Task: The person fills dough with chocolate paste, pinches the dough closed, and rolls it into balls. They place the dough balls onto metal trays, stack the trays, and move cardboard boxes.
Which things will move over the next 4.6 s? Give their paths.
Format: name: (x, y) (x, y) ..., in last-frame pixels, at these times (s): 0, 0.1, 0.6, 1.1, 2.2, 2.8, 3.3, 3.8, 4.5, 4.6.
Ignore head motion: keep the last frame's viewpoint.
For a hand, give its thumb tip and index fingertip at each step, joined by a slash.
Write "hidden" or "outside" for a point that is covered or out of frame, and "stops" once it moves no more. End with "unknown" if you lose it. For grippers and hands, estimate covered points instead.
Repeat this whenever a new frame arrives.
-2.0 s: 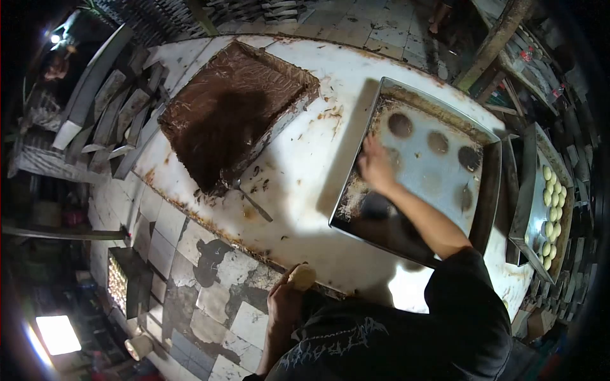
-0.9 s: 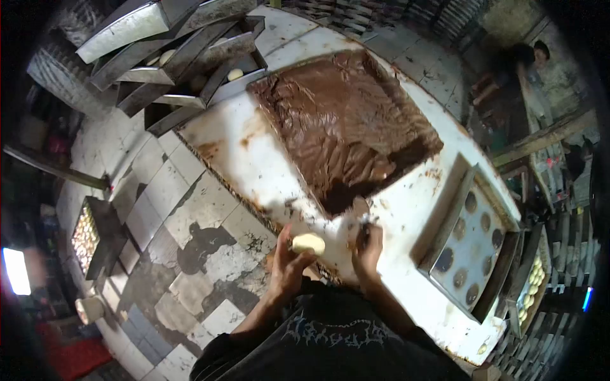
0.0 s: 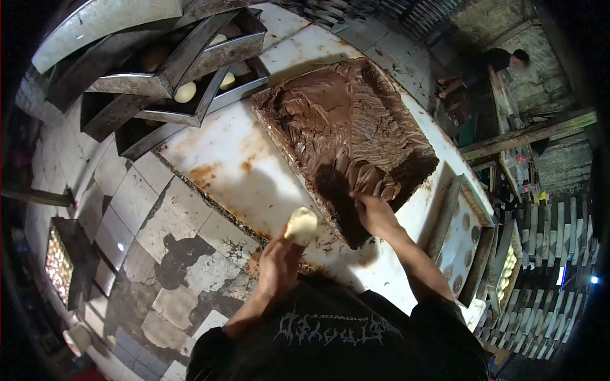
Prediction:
metal spoon: (351, 194) (356, 203) (380, 233) (380, 245) stops
pale dough ball: (301, 226) (305, 222) (345, 268) (369, 317) (459, 327) (467, 321) (469, 320) (467, 320) (460, 283) (460, 283)
left hand: (293, 236)/(300, 218) (293, 229)/(305, 212) (347, 287)/(346, 253) (383, 324)/(378, 307) (465, 327)/(466, 322) (467, 327)/(475, 320) (454, 303)/(459, 291) (442, 313)/(447, 303) (450, 328)/(453, 319) (456, 330)/(458, 320)
right hand: (364, 200)/(354, 184) (369, 216)/(360, 201) (388, 252)/(387, 242) (389, 338)/(390, 328) (460, 341)/(466, 337) (469, 331)/(470, 329) (474, 315)/(472, 317) (472, 320)/(474, 315) (500, 285)/(502, 284) (504, 290)/(505, 289)

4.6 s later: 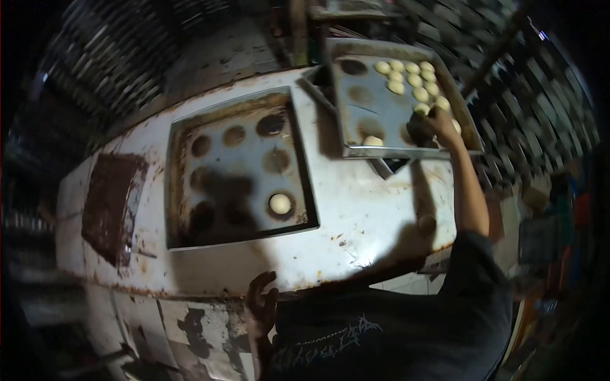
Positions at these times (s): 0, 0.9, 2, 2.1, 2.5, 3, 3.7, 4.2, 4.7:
metal spoon: (140, 252) (134, 253) (116, 253) (106, 265) (127, 243) (139, 247) stops
pale dough ball: (431, 124) (165, 337) (113, 286) (106, 282) (98, 298) (160, 331) (322, 254) (363, 259) (362, 256)
left hand: (271, 288)/(265, 271) (159, 342)/(154, 333) (100, 292)/(106, 280) (94, 290)/(99, 277) (92, 310)/(92, 294) (152, 329)/(143, 308) (324, 250)/(322, 239) (305, 269)/(299, 246) (226, 307)/(224, 285)
right hand: (422, 121)/(427, 117) (130, 266)/(124, 257) (103, 251)/(105, 250) (96, 258)/(96, 257) (123, 256)/(120, 253) (138, 331)/(140, 328) (340, 294)/(331, 280) (355, 256)/(359, 255) (349, 251)/(353, 240)

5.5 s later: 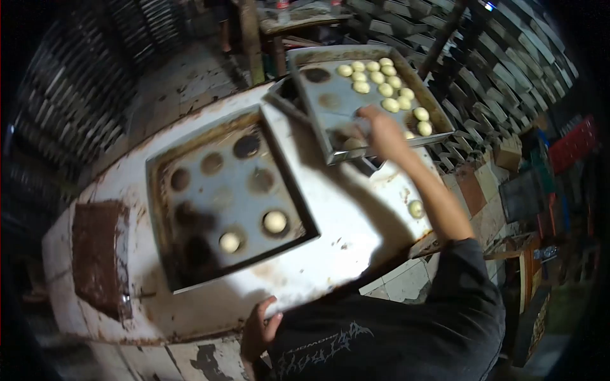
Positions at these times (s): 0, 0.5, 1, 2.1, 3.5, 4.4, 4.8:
pale dough ball: (420, 114) (352, 141) outside (121, 338) (183, 372) (367, 233) (382, 215)
left hand: (279, 313)/(273, 298) (278, 293)/(281, 278) outside (113, 345)/(117, 335) (175, 370)/(170, 360) (372, 240)/(368, 225) (286, 303)/(273, 283)
right hand: (359, 126)/(360, 114) (354, 153)/(361, 136) (165, 374)/(163, 368) (108, 296)/(108, 294) outside (388, 218)/(384, 216) (372, 209)/(375, 211)

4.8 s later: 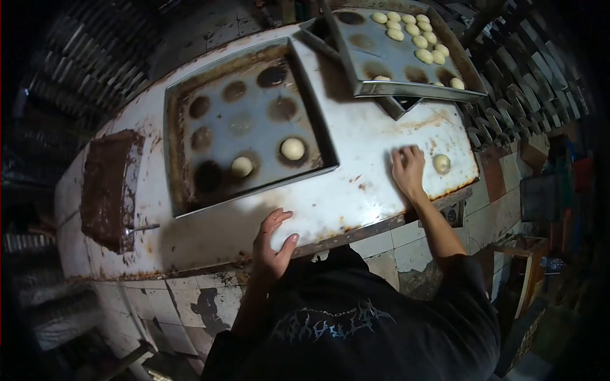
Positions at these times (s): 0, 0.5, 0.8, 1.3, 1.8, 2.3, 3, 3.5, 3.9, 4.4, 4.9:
metal spoon: (142, 228) (142, 228) (142, 228) (142, 228) (142, 228) (142, 228) (107, 224) (122, 235) (110, 256) (143, 228) (143, 228)
pale dough ball: (406, 160) (288, 213) (205, 176) stops
pale dough ball: (424, 56) (424, 56) (424, 56) (422, 54) (334, 98) (189, 322) (142, 263) (133, 277) (107, 284) (149, 317) (192, 286)
left hand: (290, 233)/(280, 208) (209, 291)/(200, 272) (213, 306)/(199, 287) (271, 233)/(267, 210) (257, 203)/(296, 184) (179, 345)/(173, 334) (124, 282)/(124, 271) (112, 281)/(117, 273) (92, 305)/(90, 286) (132, 336)/(123, 311) (172, 300)/(174, 286)
right hand: (396, 150)/(399, 153) (277, 216)/(269, 197) (197, 182)/(197, 169) (412, 30)/(424, 41) (322, 98)/(324, 77) (153, 319)/(151, 314) (101, 231)/(98, 228) (105, 232)/(106, 232) (98, 253)/(92, 257) (124, 297)/(127, 294) (184, 315)/(167, 310)

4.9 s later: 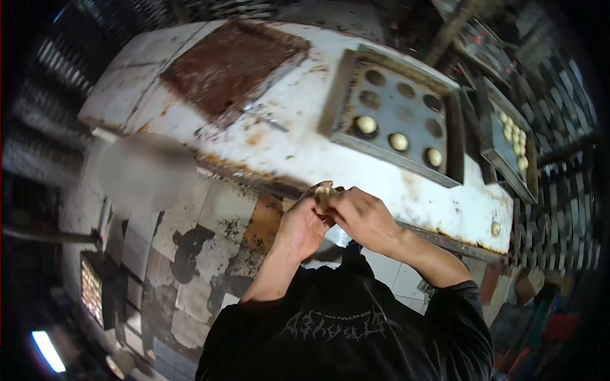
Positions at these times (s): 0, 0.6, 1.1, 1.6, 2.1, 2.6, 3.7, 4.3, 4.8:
metal spoon: (265, 118) (265, 118) (265, 118) (265, 118) (265, 118) hidden (240, 121) (222, 89) (214, 108)
pale dough ball: (325, 198) (473, 199) (481, 224) (463, 229) (410, 119) stops
pale dough ball: (524, 186) (524, 186) (524, 186) (524, 186) (524, 186) (525, 186) (255, 216) (208, 129) (180, 112)
left hand: (319, 194)/(329, 182) (485, 204)/(489, 189) (449, 221)/(458, 203) (385, 236)/(409, 210) (402, 234)/(410, 193) (464, 220)/(466, 191) (260, 217)/(249, 203) (201, 129)/(209, 124) (164, 123)/(176, 105)
right hand: (336, 215)/(330, 196) (491, 222)/(492, 215) (481, 214)/(484, 211) (462, 221)/(464, 212) (416, 117)/(425, 105) (525, 181)/(526, 179) (242, 133)/(242, 122) (224, 88)/(221, 88) (219, 92)/(210, 89)

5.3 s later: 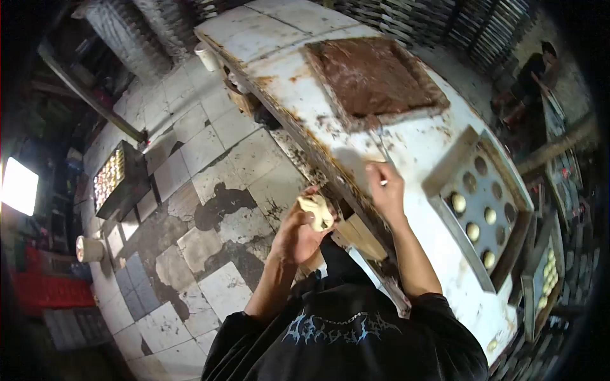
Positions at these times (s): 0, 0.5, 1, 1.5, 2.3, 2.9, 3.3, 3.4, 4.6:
metal spoon: (380, 141) (380, 141) (380, 141) (380, 141) (380, 141) (380, 141) hidden hidden (359, 85)
pale dough ball: (316, 211) (452, 288) (497, 316) (501, 324) (475, 182) stops
pale dough ball: (530, 284) (530, 284) (530, 284) (530, 284) (530, 284) (530, 284) (535, 281) (473, 289) (348, 125)
left hand: (313, 214)/(319, 185) (452, 283)/(457, 270) (500, 319)/(507, 308) (493, 305)/(503, 286) (469, 271)/(477, 254) (493, 305)/(493, 305) (502, 300)/(503, 291) (468, 298)/(468, 284) (346, 125)/(350, 117)
right hand: (372, 167)/(370, 162) (459, 302)/(463, 296) (499, 331)/(500, 328) (505, 318)/(503, 319) (474, 178)/(478, 174) (539, 287)/(537, 287) (530, 299)/(535, 293) (484, 322)/(486, 314) (363, 82)/(361, 77)

